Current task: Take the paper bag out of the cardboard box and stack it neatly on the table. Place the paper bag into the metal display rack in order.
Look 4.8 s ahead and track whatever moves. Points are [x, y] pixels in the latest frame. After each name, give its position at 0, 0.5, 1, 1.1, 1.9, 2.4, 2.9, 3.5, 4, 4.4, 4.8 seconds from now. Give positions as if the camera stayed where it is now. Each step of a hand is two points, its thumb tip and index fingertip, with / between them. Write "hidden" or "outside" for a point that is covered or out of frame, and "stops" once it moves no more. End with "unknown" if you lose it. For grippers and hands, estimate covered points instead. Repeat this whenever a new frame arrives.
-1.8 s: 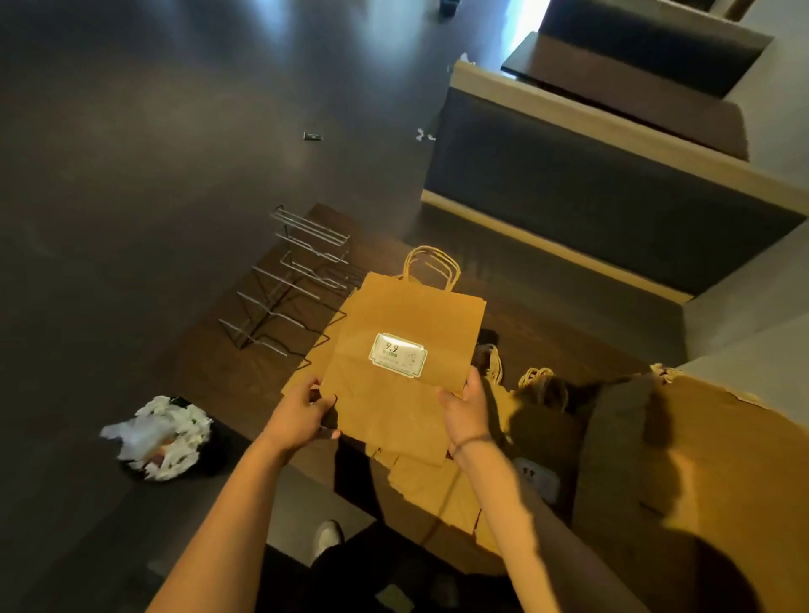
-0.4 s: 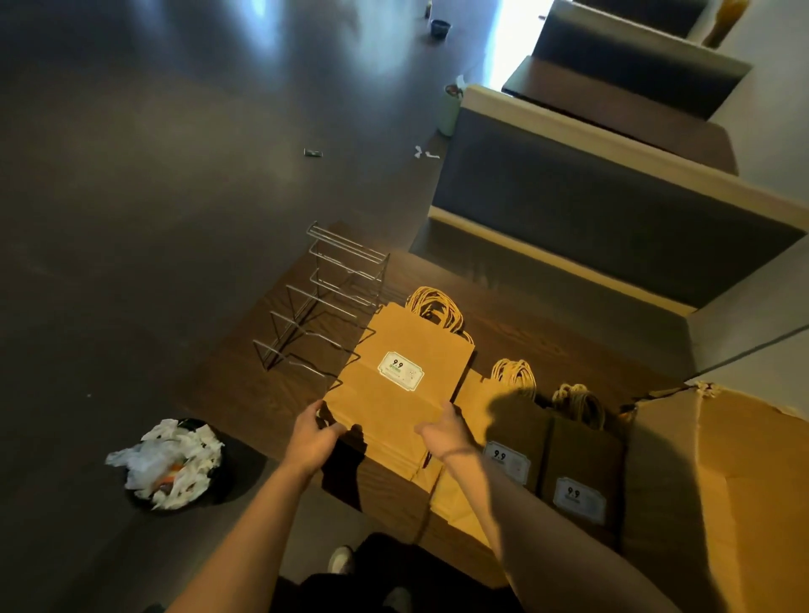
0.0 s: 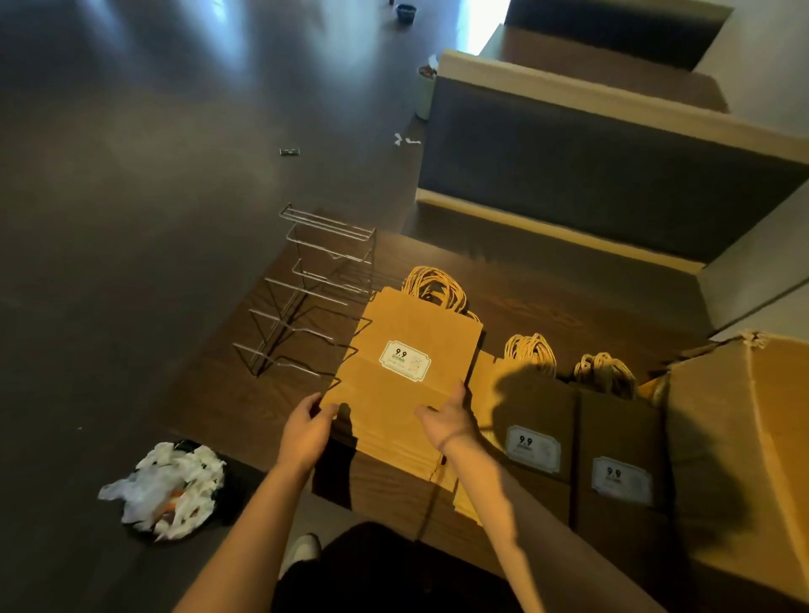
brown paper bag with white label: [402, 372] [387, 436] outside outside outside outside outside [115, 511] [164, 447] [174, 434] [162, 458]
metal wire display rack: [307, 293] [307, 293] [307, 293] [307, 293] [307, 293] [307, 293] [307, 293] [307, 293] [307, 293] [307, 293] [300, 349]
left hand: [337, 405]/[324, 396] [357, 400]/[342, 399] [347, 412]/[335, 416] [346, 419]/[332, 422] [333, 430]/[335, 433] [333, 423]/[332, 404] [304, 429]/[298, 431] [251, 288]/[248, 284] [261, 313]/[272, 316] [272, 329]/[276, 326] [261, 333]/[266, 330]
right hand: [422, 404]/[463, 379] [421, 399]/[455, 376] [413, 413]/[453, 390] [409, 418]/[451, 396] [410, 436]/[442, 420] [428, 411]/[448, 402] [486, 407]/[518, 382] [343, 281]/[358, 260] [348, 320]/[354, 328] [347, 331]/[346, 336] [339, 336]/[349, 343]

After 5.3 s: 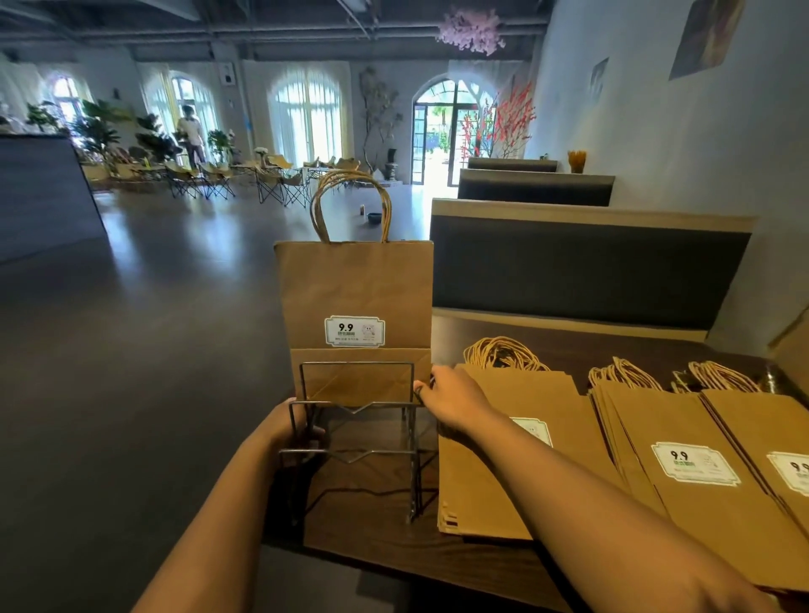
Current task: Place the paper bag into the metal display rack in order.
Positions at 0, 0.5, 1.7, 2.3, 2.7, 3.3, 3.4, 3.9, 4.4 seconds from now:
brown paper bag with white label: [356, 322] [389, 368] [389, 368] [389, 368] [389, 368] hidden hidden hidden hidden
bunch of brown paper bags: [521, 445] [521, 445] [527, 434] [569, 268] [380, 240] [328, 263] [328, 274] [358, 327] [354, 327]
left hand: [317, 403]/[325, 417] [270, 327]/[264, 325] [502, 460]/[476, 436] [461, 319]/[455, 285] [307, 285]/[296, 256] [268, 313]/[258, 288] [270, 323]/[261, 299] [294, 372]/[290, 340] [284, 382]/[282, 376]
right hand: [412, 381]/[425, 393] [454, 362]/[463, 350] [562, 418]/[579, 407] [624, 301]/[645, 267] [448, 265]/[463, 244] [407, 281]/[428, 257] [401, 292]/[422, 265] [411, 356]/[436, 324] [416, 357]/[429, 346]

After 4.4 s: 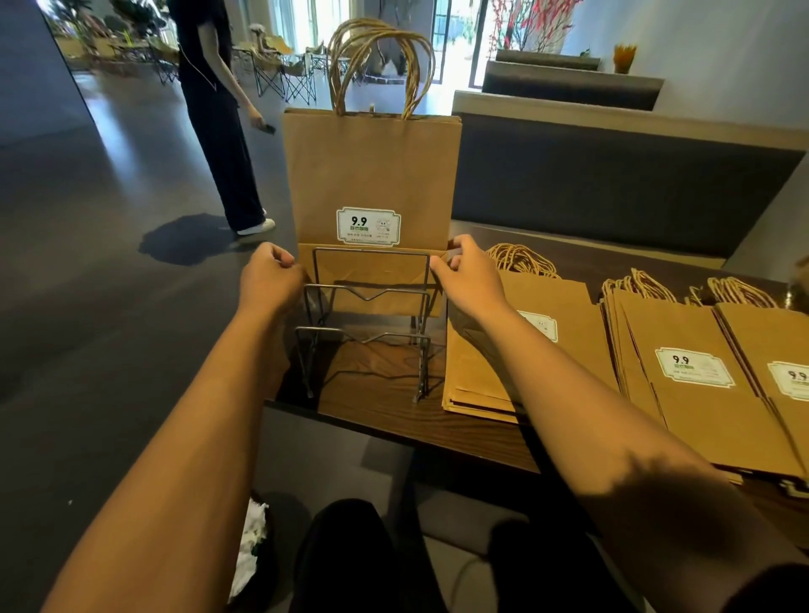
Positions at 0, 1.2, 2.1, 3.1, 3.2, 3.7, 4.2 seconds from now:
bunch of brown paper bags: [370, 212] [385, 230] [385, 230] [385, 230] [385, 230] hidden hidden
bunch of brown paper bags: [523, 339] [527, 345] [569, 343] [486, 58] [443, 62] [368, 130] [370, 212]
left hand: [297, 270]/[295, 264] [497, 353]/[473, 327] [501, 329]/[501, 324] [357, 164]/[356, 164] [338, 170]/[334, 160] [304, 223]/[302, 212] [303, 291]/[304, 300]
right hand: [432, 253]/[446, 243] [537, 348]/[578, 308] [603, 317]/[630, 312] [499, 165]/[512, 145] [474, 160]/[487, 139] [422, 208]/[429, 185] [424, 273]/[447, 250]

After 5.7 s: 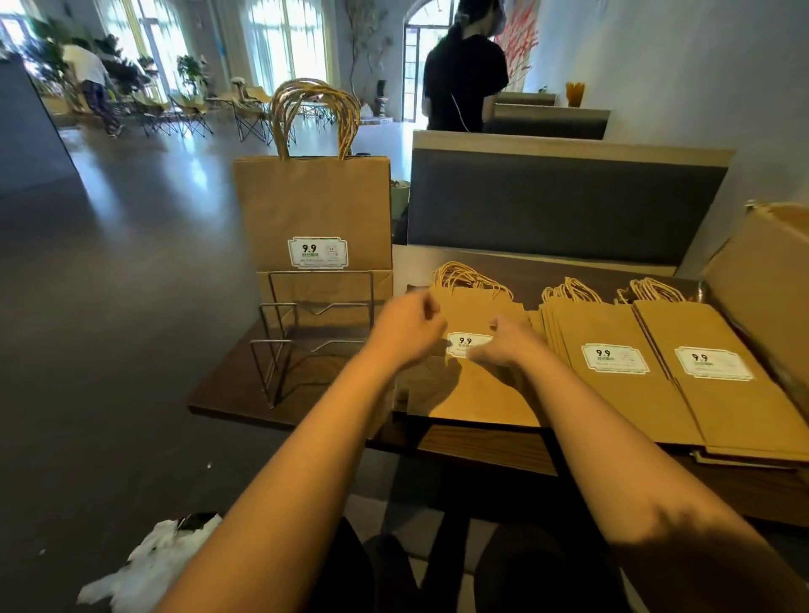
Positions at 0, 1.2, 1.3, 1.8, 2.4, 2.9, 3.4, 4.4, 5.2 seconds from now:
bunch of brown paper bags: [477, 355] [471, 339] [472, 334] [484, 246] [387, 135] [305, 150] [316, 231] [318, 245] [318, 245]
left hand: [442, 317]/[439, 310] [431, 348]/[430, 332] [423, 340]/[426, 312] [424, 256]/[435, 232] [320, 209]/[317, 181] [251, 224]/[256, 208] [270, 296]/[280, 290] [269, 247]/[272, 237] [447, 366]/[422, 347]
right hand: [459, 356]/[487, 333] [488, 334]/[524, 292] [492, 328]/[536, 297] [518, 260]/[538, 249] [427, 213]/[431, 207] [363, 231]/[369, 216] [372, 276]/[380, 297] [417, 294]/[427, 292] [486, 372]/[511, 325]

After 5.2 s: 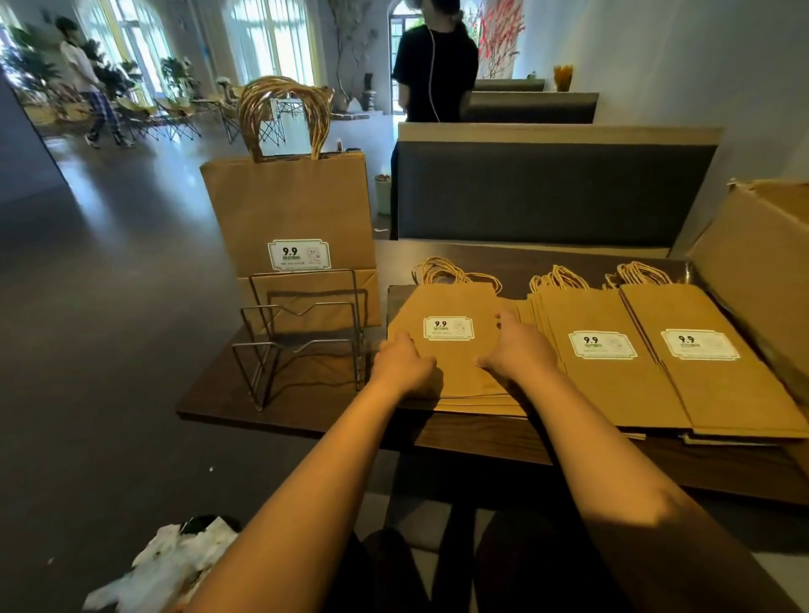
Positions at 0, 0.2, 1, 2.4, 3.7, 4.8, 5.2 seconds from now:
bunch of brown paper bags: [450, 341] [449, 339] [477, 279] [284, 197] [295, 253] stops
bunch of brown paper bags: hidden hidden [441, 356] [441, 356] [441, 356] [448, 344] [453, 337]
left hand: [432, 359]/[408, 342] [431, 354]/[410, 335] [432, 279]/[440, 251] [245, 272]/[250, 266] [209, 263]/[214, 260] [420, 352]/[409, 341] [420, 346]/[405, 328]
right hand: [473, 363]/[496, 315] [472, 357]/[497, 312] [523, 285]/[523, 293] [353, 254]/[368, 231] [392, 286]/[401, 272] [491, 329]/[498, 323] [492, 316]/[506, 310]

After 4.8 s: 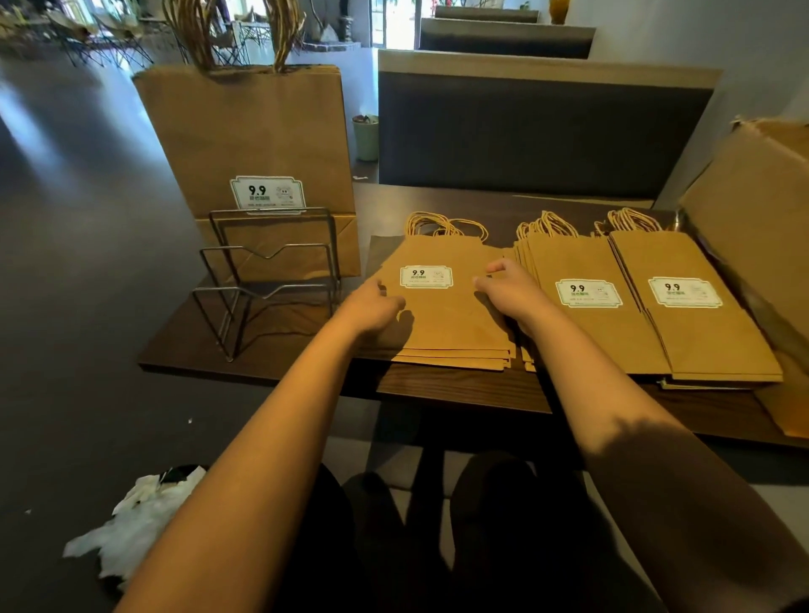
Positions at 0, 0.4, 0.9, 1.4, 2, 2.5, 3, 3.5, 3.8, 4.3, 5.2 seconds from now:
bunch of brown paper bags: [432, 291] [438, 284] [444, 285] [446, 285] [458, 268] [443, 124] [252, 34] [218, 74] [190, 66] [229, 99] [268, 174]
left hand: [402, 300]/[390, 289] [402, 293]/[387, 274] [398, 282]/[396, 288] [394, 277]/[398, 278] [407, 275]/[412, 250] [368, 194]/[358, 150] [190, 144]/[175, 109] [190, 178]/[179, 154] [182, 173]/[169, 146] [204, 192]/[194, 174] [208, 219]/[243, 235]
right hand: [477, 275]/[484, 270] [479, 262]/[493, 257] [482, 261]/[493, 261] [481, 270]/[507, 257] [500, 254]/[509, 260] [485, 181]/[497, 162] [321, 117]/[351, 88] [291, 133]/[326, 97] [286, 122]/[311, 95] [314, 165]/[340, 128] [341, 210]/[361, 207]

